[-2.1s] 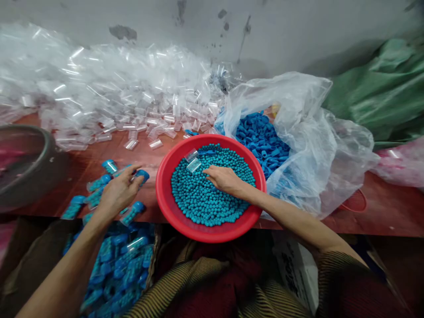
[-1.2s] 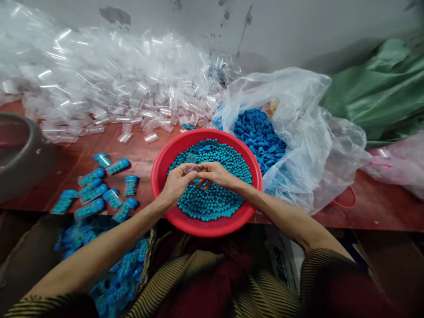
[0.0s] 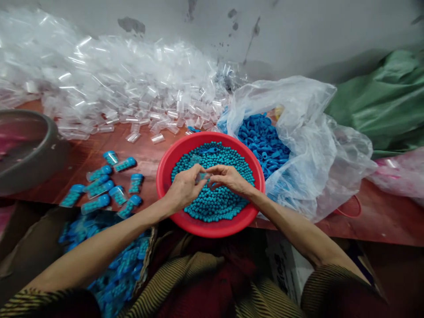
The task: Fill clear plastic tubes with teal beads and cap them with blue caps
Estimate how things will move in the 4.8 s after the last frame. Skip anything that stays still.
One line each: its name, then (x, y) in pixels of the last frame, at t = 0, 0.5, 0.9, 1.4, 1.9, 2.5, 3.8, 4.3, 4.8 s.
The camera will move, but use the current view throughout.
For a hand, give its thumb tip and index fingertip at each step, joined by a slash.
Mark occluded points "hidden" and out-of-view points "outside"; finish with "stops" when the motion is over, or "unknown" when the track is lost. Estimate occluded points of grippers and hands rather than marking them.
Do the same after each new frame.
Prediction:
clear plastic tube: (203, 178) (200, 185) (215, 177) (208, 182) (211, 184) (206, 184) (210, 182) (196, 180) hidden
blue plastic cap: hidden (222, 182) (221, 188) (216, 177) (219, 176) (210, 176) (212, 174) (197, 175) hidden
left hand: (206, 179)/(207, 174) (204, 188)/(201, 183) (222, 175)/(217, 172) (217, 181)/(210, 178) (217, 181)/(214, 179) (213, 180)/(213, 170) (217, 179)/(215, 168) (203, 178)/(203, 175) (146, 169)/(144, 158)
right hand: (207, 179)/(204, 174) (226, 164)/(222, 161) (225, 183)/(231, 177) (222, 178)/(220, 177) (219, 177)/(219, 175) (216, 181)/(215, 188) (201, 197)/(209, 166) (193, 204)/(198, 172) (194, 169)/(193, 162)

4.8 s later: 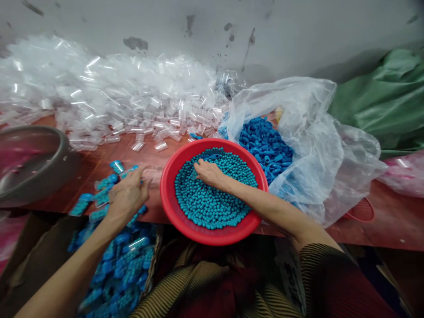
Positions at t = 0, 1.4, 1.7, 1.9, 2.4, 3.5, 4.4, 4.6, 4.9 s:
clear plastic tube: (197, 168) (205, 188) (208, 183) (210, 183) (193, 184) (197, 182) (201, 183) (203, 188) (202, 187)
left hand: (151, 177)/(149, 166) (203, 193)/(206, 186) (211, 190)/(212, 184) (210, 189)/(211, 186) (194, 189)/(196, 177) (198, 182)/(198, 179) (207, 181)/(206, 181) (208, 184)/(206, 188) (210, 186)/(208, 186)
right hand: (197, 175)/(196, 168) (209, 195)/(203, 189) (212, 180)/(207, 183) (214, 179)/(208, 184) (208, 227)/(208, 217) (208, 204)/(205, 191) (203, 193)/(198, 177) (207, 194)/(204, 185) (207, 188)/(211, 185)

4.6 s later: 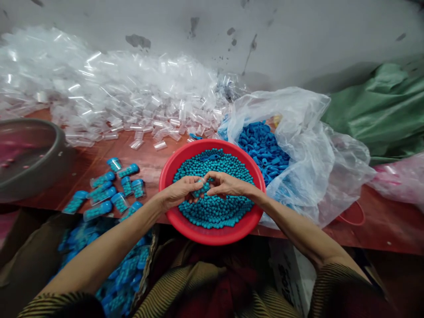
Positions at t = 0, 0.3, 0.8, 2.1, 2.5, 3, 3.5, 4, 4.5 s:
clear plastic tube: (202, 188) (202, 187) (194, 185) (194, 178) (190, 179) (190, 180) (193, 181) (198, 182) (198, 182)
blue plastic cap: (213, 157) (213, 157) (208, 155) (207, 171) (213, 176) (208, 184) (202, 190) (201, 174) (200, 174)
left hand: (208, 184)/(205, 188) (209, 186)/(207, 186) (203, 179)/(198, 180) (202, 175)/(201, 168) (196, 172)/(196, 169) (196, 173)/(195, 170) (200, 174)/(199, 170) (202, 179)/(201, 174) (204, 178)/(203, 168)
right hand: (206, 194)/(203, 185) (206, 188)/(210, 185) (207, 158)/(207, 160) (212, 174)/(208, 171) (228, 161)/(221, 159) (207, 176)/(214, 175) (203, 198)/(205, 193) (205, 178)/(197, 172) (207, 177)/(201, 182)

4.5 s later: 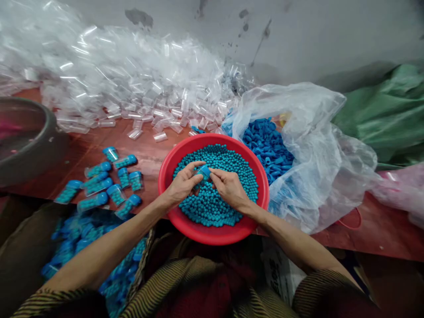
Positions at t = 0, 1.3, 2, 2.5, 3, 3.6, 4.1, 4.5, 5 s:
clear plastic tube: (201, 179) (201, 178) (198, 177) (185, 172) (97, 173) hidden hidden hidden hidden
blue plastic cap: (205, 172) (204, 172) (198, 171) (182, 166) (95, 169) hidden hidden hidden hidden
capped tube of teal beads: (69, 192) (69, 192) (69, 192) (69, 192) (69, 192) (49, 204) hidden hidden hidden
capped tube of teal beads: (136, 181) (136, 181) (136, 181) (136, 181) (136, 181) (116, 179) hidden hidden hidden
left hand: (207, 175)/(206, 164) (208, 177)/(208, 165) (208, 175)/(203, 172) (189, 170)/(189, 162) (107, 168)/(98, 160) (109, 178)/(111, 170) (78, 249)/(81, 242) (122, 232)/(127, 218) (111, 220)/(112, 210)
right hand: (210, 175)/(203, 179) (192, 194)/(203, 162) (193, 194)/(197, 170) (201, 184)/(203, 155) (164, 188)/(149, 174) (120, 201)/(108, 188) (94, 222)/(84, 217) (150, 189)/(140, 190) (211, 218)/(198, 210)

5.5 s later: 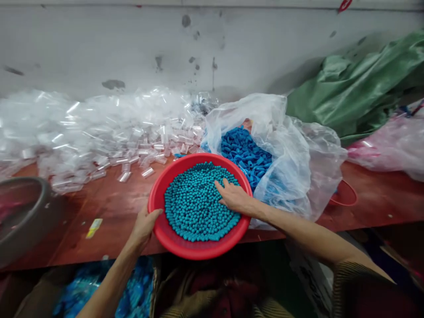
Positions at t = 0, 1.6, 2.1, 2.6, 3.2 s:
bunch of clear plastic tubes: hidden (173, 148) (172, 143) (174, 150) (184, 178)
left hand: (164, 209)/(161, 197) (157, 146)/(155, 147) unknown
right hand: (220, 199)/(215, 181) (180, 133)/(180, 145) (178, 132)/(174, 140) (184, 158)/(183, 145) (193, 178)/(186, 168)

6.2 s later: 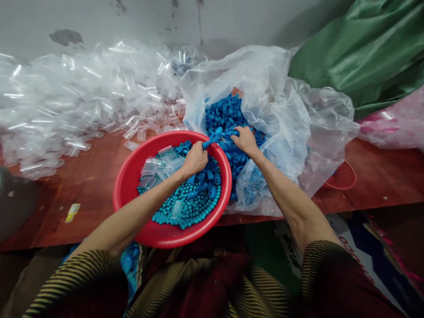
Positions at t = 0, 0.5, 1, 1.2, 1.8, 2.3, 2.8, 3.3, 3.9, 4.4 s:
bunch of blue plastic caps: (211, 150) (198, 162) stops
clear plastic tube: hidden (175, 210) (179, 207) (176, 206) (184, 196) (169, 189) (153, 199) (152, 201) (156, 196) (156, 199)
blue plastic cap: hidden hidden hidden hidden (186, 181) (184, 178) (179, 202) (178, 204) (150, 191) (150, 193)
left hand: (205, 151)/(207, 148) (172, 191)/(179, 187) (175, 210)/(180, 213) (179, 209)/(177, 211) (198, 200)/(192, 197) (178, 187)/(176, 187) (161, 192)/(161, 192) (161, 195)/(164, 188) (164, 197)/(166, 188) (162, 197)/(167, 178)
right hand: (232, 134)/(231, 130) (186, 194)/(186, 197) (196, 195)/(197, 195) (195, 193)/(197, 192) (192, 185)/(191, 184) (189, 176)/(188, 176) (199, 181)/(197, 182) (183, 203)/(192, 199) (167, 189)/(164, 183) (167, 189)/(167, 191)

